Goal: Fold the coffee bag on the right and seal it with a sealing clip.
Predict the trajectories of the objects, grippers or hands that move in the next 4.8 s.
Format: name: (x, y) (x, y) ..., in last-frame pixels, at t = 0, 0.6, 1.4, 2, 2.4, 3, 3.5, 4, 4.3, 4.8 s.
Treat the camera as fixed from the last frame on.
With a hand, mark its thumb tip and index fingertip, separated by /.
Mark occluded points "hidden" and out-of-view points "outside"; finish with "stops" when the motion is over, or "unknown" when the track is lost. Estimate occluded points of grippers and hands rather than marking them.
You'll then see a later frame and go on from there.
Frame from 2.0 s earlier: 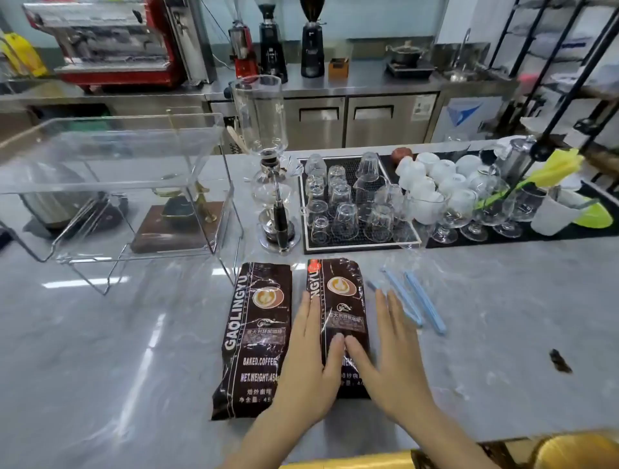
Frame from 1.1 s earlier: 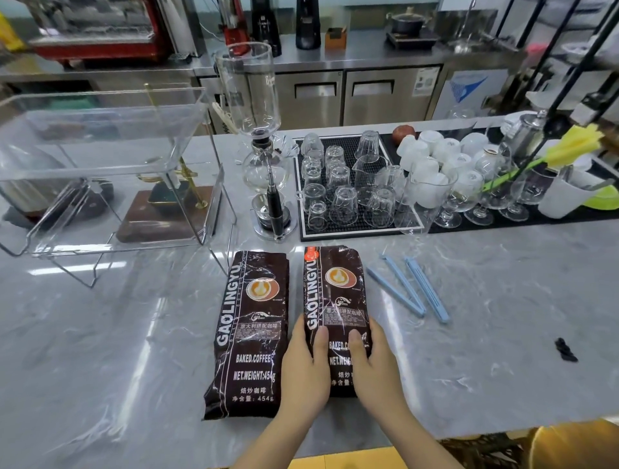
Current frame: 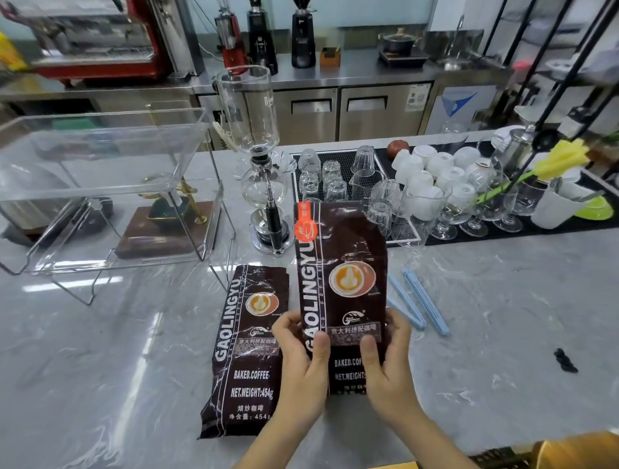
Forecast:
brown coffee bag with red sticker: (341, 295) (352, 327) (344, 351) (337, 334) (351, 305) (360, 292) (356, 290) (356, 289) (357, 292) (359, 298)
left hand: (326, 329)/(308, 311) (353, 328)/(332, 318) (337, 342)/(339, 325) (327, 317)/(333, 304) (337, 295)/(343, 282) (352, 270)/(353, 262) (338, 247)/(328, 262) (324, 257)/(340, 244) (326, 259)/(338, 250) (338, 253)/(340, 257)
right hand: (365, 334)/(375, 306) (376, 323)/(372, 305) (354, 340)/(354, 324) (358, 319)/(354, 307) (365, 292)/(366, 284) (371, 274)/(369, 259) (371, 249)/(360, 249) (381, 243)/(360, 241) (387, 245)/(372, 239) (382, 241)/(370, 249)

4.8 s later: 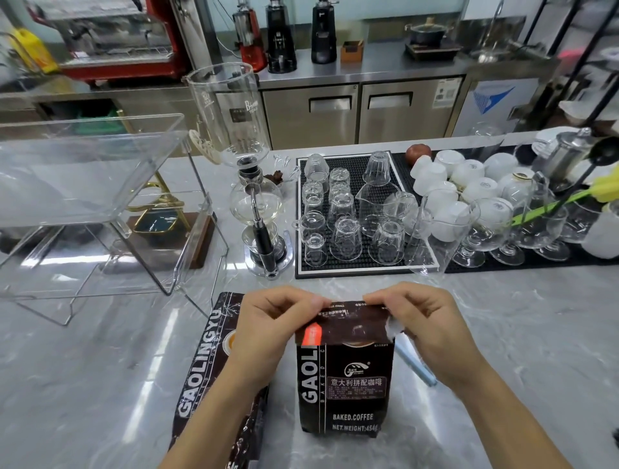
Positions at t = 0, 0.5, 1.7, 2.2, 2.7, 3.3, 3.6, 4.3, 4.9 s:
brown coffee bag with red sticker: (344, 367) (343, 376) (343, 375) (345, 387) (348, 386) (350, 384) stops
light blue sealing clip: (414, 360) (414, 360) (414, 360) (414, 360) (414, 360) (414, 360) (414, 360) (399, 334) (403, 335)
light blue sealing clip: (430, 341) (430, 341) (430, 341) (430, 341) (430, 341) (430, 341) (430, 341) (430, 341) (416, 321)
left hand: (321, 304)/(326, 306) (345, 323)/(336, 314) (299, 329)/(315, 340) (348, 388)/(340, 368) (344, 376)/(337, 360) (337, 366)/(336, 367) stops
right hand: (378, 291)/(364, 300) (343, 327)/(350, 318) (388, 329)/(362, 349) (356, 371)/(353, 362) (359, 366)/(355, 362) (362, 363)/(352, 359) (391, 363)/(378, 341) (397, 352)/(401, 347) (407, 353)/(406, 348)

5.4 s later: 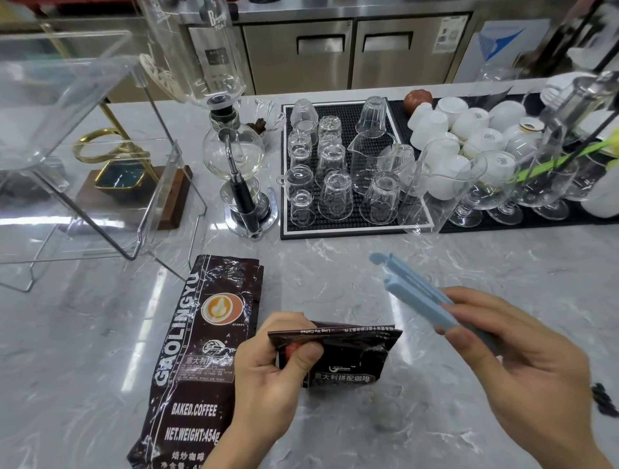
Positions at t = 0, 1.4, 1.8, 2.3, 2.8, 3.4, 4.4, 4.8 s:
brown coffee bag with red sticker: (341, 357) (339, 369) (334, 370) (333, 370) (314, 375) (314, 373) (333, 375) (332, 371)
light blue sealing clip: (430, 303) (340, 343) (316, 346) (300, 351) (296, 356) (299, 359) (320, 359) (326, 351)
left hand: (319, 336)/(316, 333) (327, 339)/(322, 339) (328, 342)/(314, 338) (329, 343)/(311, 334) (282, 354)/(273, 317) (281, 340)/(271, 330) (328, 359)/(310, 339) (331, 357)/(312, 334)
right hand: (452, 325)/(442, 309) (359, 358)/(358, 308) (343, 356)/(346, 312) (337, 354)/(340, 318) (338, 353)/(342, 316) (337, 352)/(342, 317) (347, 360)/(353, 340) (340, 359)/(349, 329)

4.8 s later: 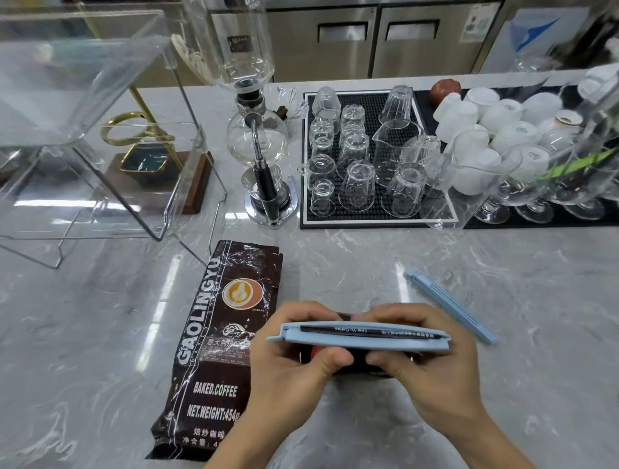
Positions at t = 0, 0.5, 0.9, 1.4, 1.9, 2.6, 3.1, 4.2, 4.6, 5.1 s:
brown coffee bag with red sticker: (358, 360) (356, 357) (355, 356) (354, 359) (354, 357) (359, 348) (295, 319) outside outside outside
light blue sealing clip: (363, 337) (360, 331) (360, 332) (360, 343) (361, 336) (363, 313) (292, 227) outside outside outside
left hand: (358, 345)/(338, 321) (327, 311)/(340, 314) (321, 314)/(338, 308) (319, 330)/(328, 314) (328, 345)/(320, 305) (332, 376)/(308, 319) (270, 409)/(210, 319) outside outside outside
right hand: (366, 348)/(375, 319) (377, 323)/(365, 314) (385, 324)/(368, 308) (385, 336)/(373, 312) (380, 349)/(382, 305) (374, 378)/(399, 328) (328, 387)/(359, 332) outside outside outside

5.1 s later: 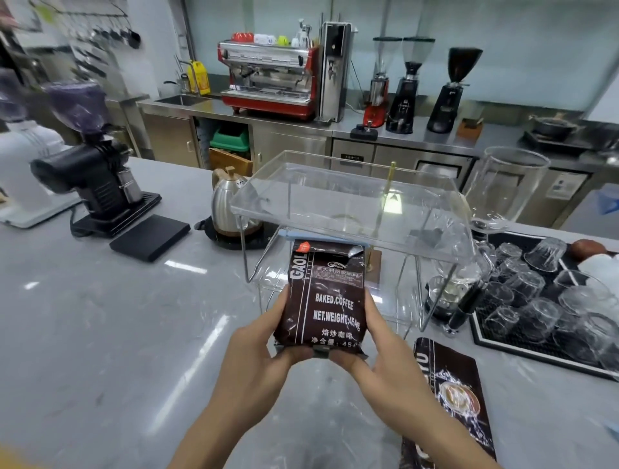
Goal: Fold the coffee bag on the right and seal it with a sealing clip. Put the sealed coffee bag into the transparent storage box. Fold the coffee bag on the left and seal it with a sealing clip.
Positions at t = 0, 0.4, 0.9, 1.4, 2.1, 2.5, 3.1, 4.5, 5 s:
brown coffee bag with red sticker: (324, 297) (320, 260) (316, 249) (313, 250) (309, 258) stops
brown coffee bag: (455, 401) (455, 401) (455, 401) (455, 401) (455, 401) (455, 401) (453, 449) (453, 450) (499, 400)
light blue sealing clip: (319, 237) (323, 221) (327, 215) (325, 216) hidden hidden hidden hidden hidden
left hand: (307, 351)/(302, 283) (302, 296)/(306, 249) (290, 270)/(305, 236) (280, 278)/(298, 253) (349, 346)/(355, 337) (393, 411)/(400, 422) outside/(440, 429) (420, 431)/(442, 436) (479, 409)/(462, 398)
right hand: (325, 346)/(354, 275) (324, 294)/(333, 251) (316, 271)/(318, 246) (318, 277)/(321, 250) (402, 361)/(392, 344) (492, 437)/(482, 421) outside/(478, 445) (494, 460)/(471, 456) (544, 431)/(546, 417)

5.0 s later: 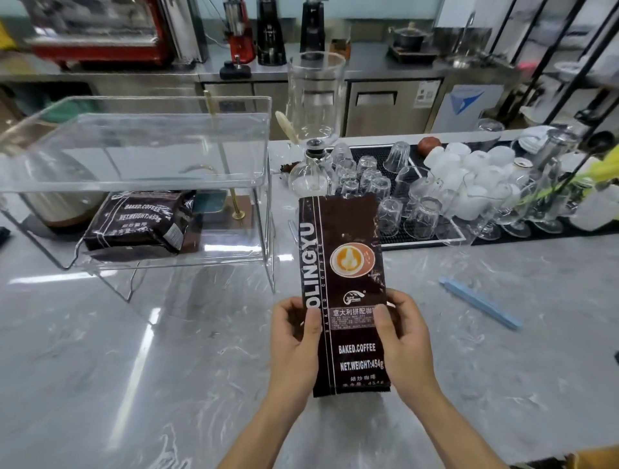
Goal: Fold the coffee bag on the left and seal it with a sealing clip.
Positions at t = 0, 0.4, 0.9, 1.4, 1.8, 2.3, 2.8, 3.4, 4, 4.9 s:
brown coffee bag: (344, 295) (400, 291) (387, 310) (393, 309) (400, 326) (393, 311) (392, 310) (394, 308) (408, 300) (402, 296)
left hand: (319, 310)/(312, 306) (358, 320)/(349, 282) (363, 346)/(346, 310) (378, 340)/(369, 306) (380, 323)/(367, 305) (364, 321)/(375, 309) (356, 322)/(371, 314) (381, 315)/(391, 290) (375, 293)/(376, 308) (358, 286)/(370, 292)
right hand: (375, 306)/(374, 295) (408, 307)/(417, 286) (391, 343)/(397, 297) (394, 340)/(399, 298) (401, 330)/(419, 348) (391, 323)/(398, 323) (400, 317)/(398, 308) (389, 317)/(386, 300) (429, 292)/(402, 289) (425, 276)/(395, 274)

